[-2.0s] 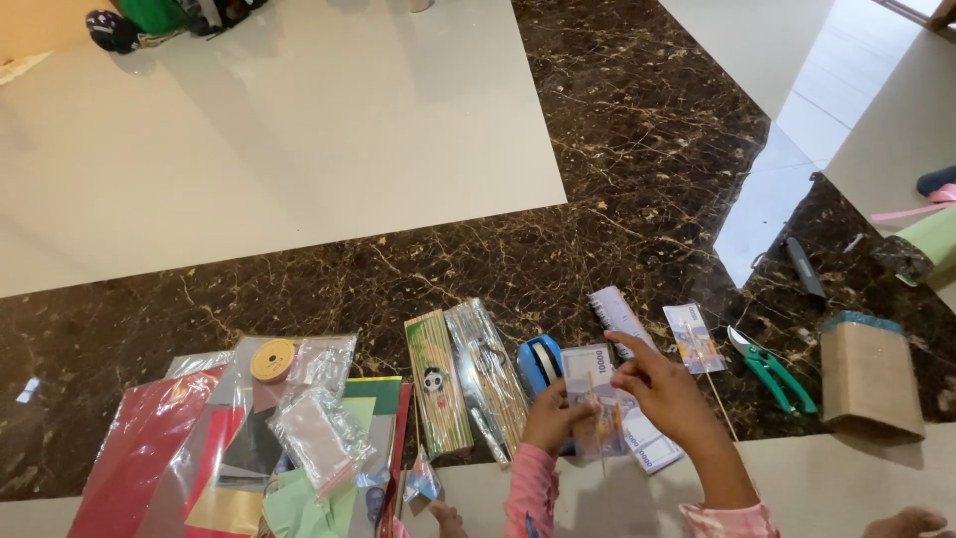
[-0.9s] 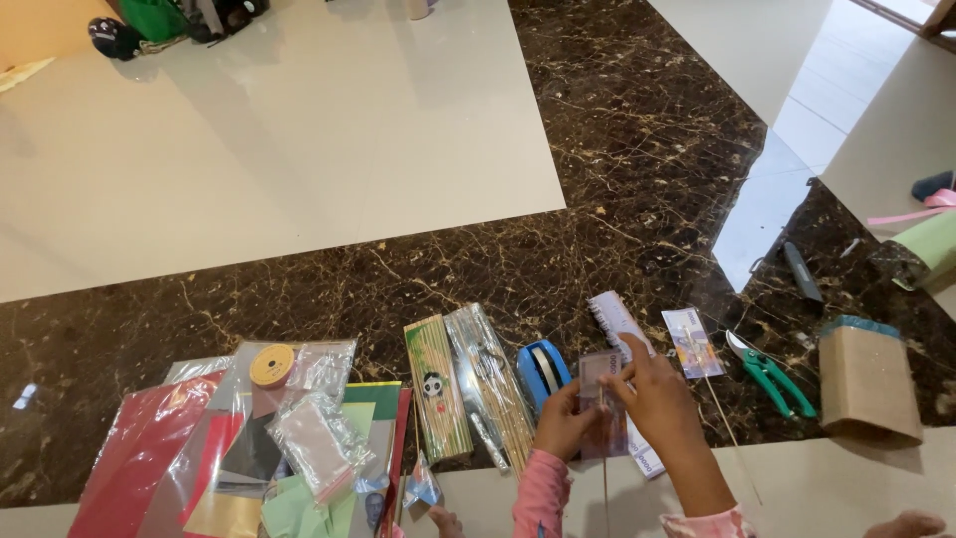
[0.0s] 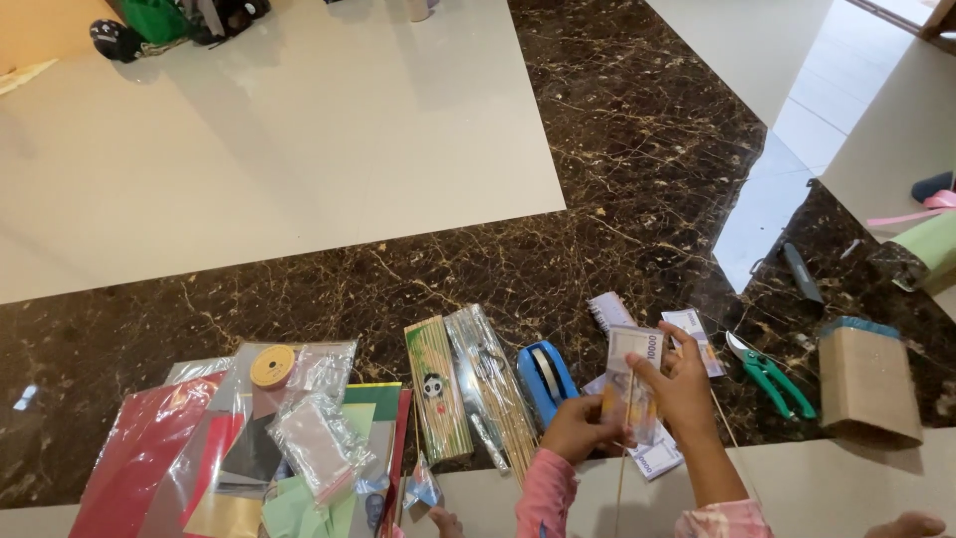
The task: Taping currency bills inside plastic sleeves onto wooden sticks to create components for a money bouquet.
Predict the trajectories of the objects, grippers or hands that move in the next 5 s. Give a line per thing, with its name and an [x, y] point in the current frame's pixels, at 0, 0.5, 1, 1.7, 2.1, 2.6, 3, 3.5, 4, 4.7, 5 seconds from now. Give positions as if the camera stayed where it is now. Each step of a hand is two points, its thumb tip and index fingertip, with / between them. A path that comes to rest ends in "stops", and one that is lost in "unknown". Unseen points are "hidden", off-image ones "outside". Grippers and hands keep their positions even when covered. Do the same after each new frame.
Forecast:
sleeved banknote taped to a wooden stick: [630, 386] [541, 354] [540, 355] [544, 350] [549, 353] [553, 354] [555, 355] [569, 360] [582, 366] [589, 367] [583, 363]
left hand: [618, 435]/[624, 414] [552, 395]/[550, 382] [552, 397]/[549, 382] [555, 394]/[552, 379] [558, 396]/[555, 378] [563, 396]/[560, 378] [561, 399]/[559, 382] [575, 404]/[573, 389] [583, 412]/[585, 396] stops
right hand: [634, 361]/[660, 324] [584, 418]/[584, 413] [570, 423]/[574, 423] [582, 440]/[579, 443] [582, 442]/[583, 444] [584, 427]/[594, 424] [601, 436]/[600, 434] [600, 389]/[594, 382] [596, 397]/[591, 368] [598, 394]/[607, 360] [591, 390]/[626, 347]

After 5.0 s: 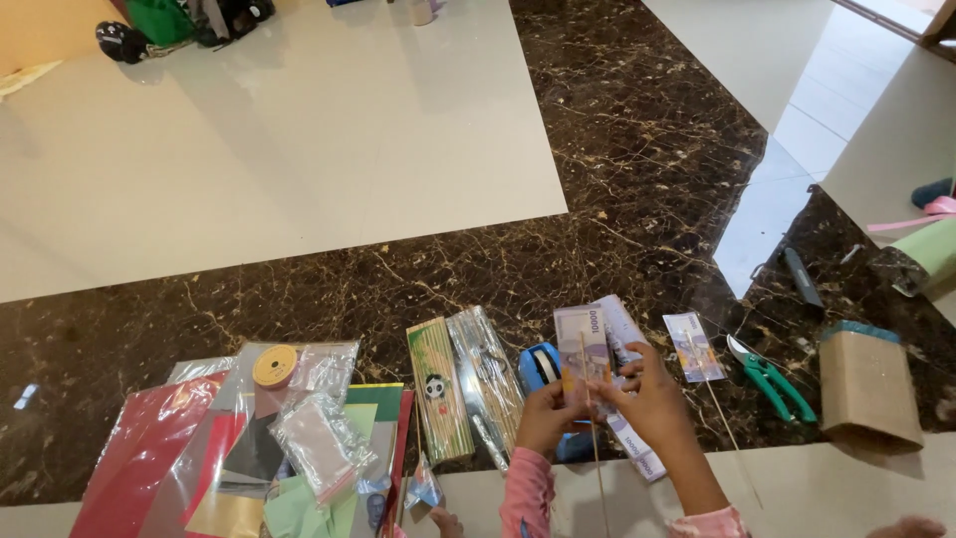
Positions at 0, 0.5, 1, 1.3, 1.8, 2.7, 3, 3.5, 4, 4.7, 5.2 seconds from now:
sleeved banknote taped to a wooden stick: [586, 363] [587, 360] [620, 326] [700, 346] stops
stack of sleeved purple banknotes: [636, 445] [636, 445] [636, 445] [636, 445] [626, 424] [661, 456] [642, 436] [656, 427] stops
left hand: [589, 407]/[589, 391] [589, 403]/[587, 385] [537, 389]/[530, 378] [504, 425]/[510, 419] [512, 418]/[512, 411] [508, 441]/[510, 435] [514, 466]/[514, 467] [518, 463]/[503, 464] [536, 470]/[503, 465] [534, 468]/[505, 462] [526, 475]/[521, 477]
right hand: [593, 390]/[628, 348] [588, 397]/[609, 361] [661, 423]/[661, 415] [712, 420]/[720, 417] [632, 459]/[665, 427] [674, 416]/[673, 417] [632, 419]/[611, 395] [552, 505]/[544, 483] [556, 494]/[557, 497] [564, 507]/[566, 499] [674, 499]/[664, 494]

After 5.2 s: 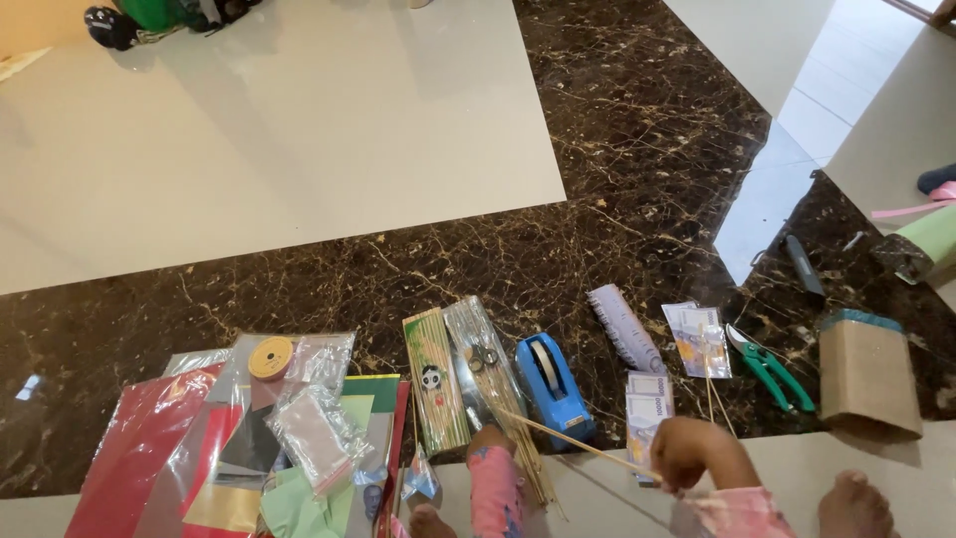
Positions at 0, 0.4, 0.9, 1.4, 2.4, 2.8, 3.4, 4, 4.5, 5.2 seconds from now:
single 10000 banknote in a plastic sleeve: hidden hidden [639, 428] [635, 392] [567, 347] [551, 337] [550, 340] [550, 345] [548, 343] [571, 326]
thin wooden stick: [580, 445] [686, 401] [658, 408] [688, 300] [588, 374] [597, 404] [594, 396] [590, 398] [580, 404] [605, 405]
thin wooden stick: [583, 450] [694, 405] [654, 403] [669, 431] stops
left hand: [526, 465]/[521, 468] [629, 465]/[609, 467] [650, 466]/[620, 445] [647, 414]/[637, 393] [577, 369]/[569, 353] [559, 354]/[553, 343] [550, 345]/[544, 335] [549, 347]/[544, 335] [553, 344]/[543, 329] [582, 333]/[571, 311]
right hand: [673, 490]/[663, 485] [791, 470]/[782, 469] [713, 462]/[713, 456] [723, 382]/[718, 360] [616, 423]/[602, 406] [603, 418]/[588, 392] [584, 394]/[575, 394] [586, 397]/[578, 396] [585, 395]/[575, 392] [607, 398]/[591, 411]

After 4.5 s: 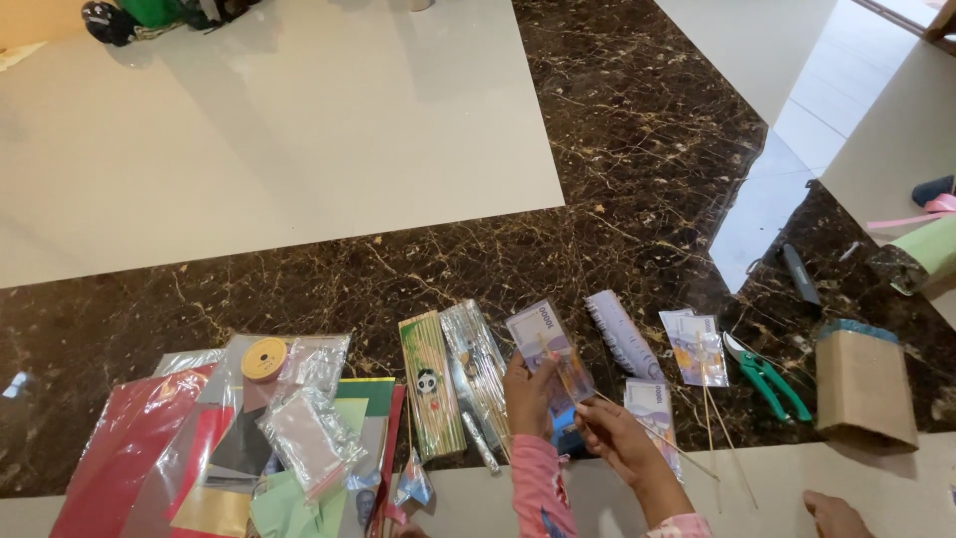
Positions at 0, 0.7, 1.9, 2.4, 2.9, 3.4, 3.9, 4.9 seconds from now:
single 10000 banknote in a plastic sleeve: [550, 356] [575, 342] [565, 334] [563, 339] [562, 346] [551, 357] [514, 369] [533, 367]
thin wooden stick: [583, 418] [609, 425] [589, 397] [583, 402] [580, 402] [573, 411] [533, 420] [553, 425]
left hand: [555, 358]/[545, 342] [587, 351]/[575, 329] [567, 337]/[563, 320] [564, 340]/[560, 326] [564, 345]/[560, 334] [549, 356]/[545, 348] [512, 365]/[507, 355] [534, 366]/[529, 352]
right hand: [587, 410]/[577, 406] [611, 415]/[594, 428] [595, 405]/[586, 407] [587, 399]/[580, 404] [584, 400]/[579, 406] [576, 410]/[574, 422] [576, 415]/[578, 413] [578, 437]/[574, 441]

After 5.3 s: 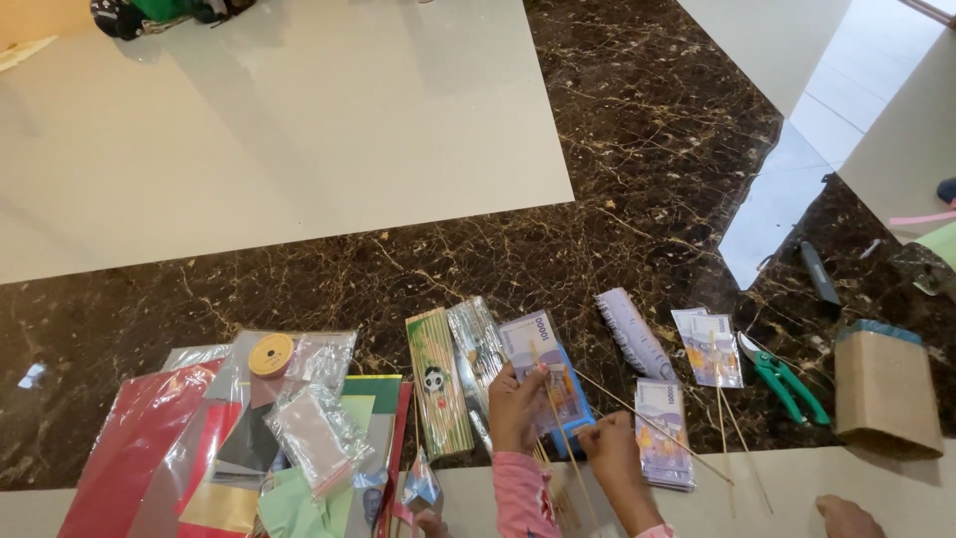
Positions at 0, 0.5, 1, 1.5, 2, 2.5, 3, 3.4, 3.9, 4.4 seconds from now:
single 10000 banknote in a plastic sleeve: [542, 371] [549, 374] [608, 390] [648, 401] [651, 401] [645, 400] [642, 399] [653, 405] [648, 382] [569, 344]
thin wooden stick: [563, 430] [568, 440] [603, 453] [631, 454] [627, 460] [622, 459] [627, 460] [631, 464] [619, 437] [574, 418]
left hand: [543, 372]/[537, 357] [550, 373]/[547, 358] [607, 392]/[608, 369] [647, 406]/[650, 383] [649, 407]/[653, 383] [641, 403]/[646, 381] [641, 403]/[641, 376] [654, 409]/[651, 386] [622, 424]/[625, 405] [568, 384]/[568, 372]
right hand: [585, 439]/[589, 442] [610, 451]/[617, 450] [648, 382]/[642, 372] [673, 381]/[672, 343] [673, 377]/[676, 345] [653, 376]/[693, 351] [647, 374]/[712, 352] [658, 384]/[686, 339] [684, 358]/[699, 332] [580, 424]/[582, 411]

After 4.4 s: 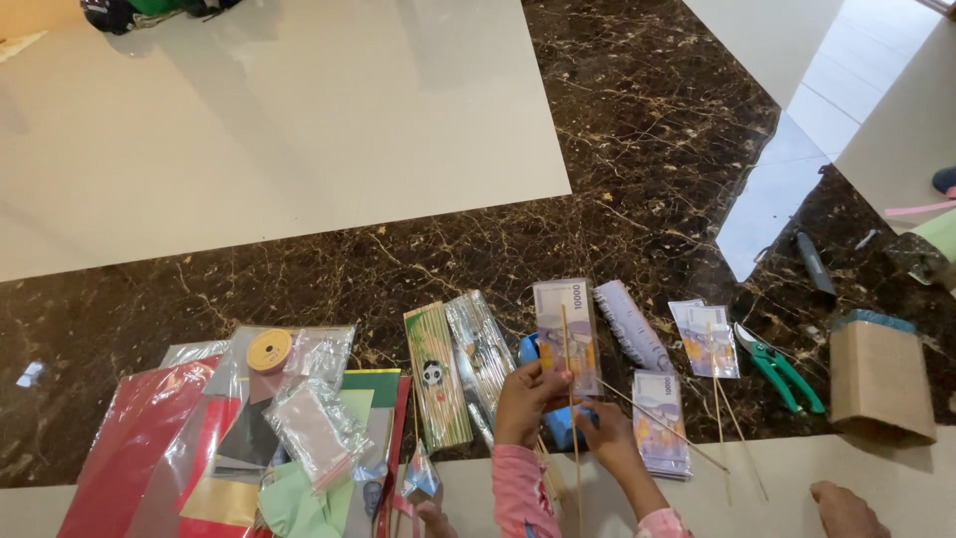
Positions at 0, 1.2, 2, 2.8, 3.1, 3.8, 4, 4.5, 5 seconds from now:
single 10000 banknote in a plastic sleeve: [568, 338] [553, 334] [554, 333] [567, 336] [585, 342] [609, 349] [612, 348] stops
thin wooden stick: [572, 411] [566, 398] [568, 403] [575, 397] [591, 401] [605, 411] [603, 415] [593, 417] [618, 405]
left hand: [566, 378]/[566, 365] [555, 374]/[554, 364] [559, 374]/[557, 361] [569, 384]/[565, 364] [584, 392]/[582, 371] [604, 397]/[604, 379] [604, 397]/[604, 377] [601, 396]/[604, 377] [612, 391]/[612, 373]
right hand: [578, 417]/[581, 405] [583, 426]/[582, 436] [581, 436]/[586, 438] [630, 375]/[627, 368] [611, 387]/[608, 354] [616, 382]/[623, 351] [616, 382]/[624, 355] [615, 380]/[638, 363] [619, 376]/[663, 332]

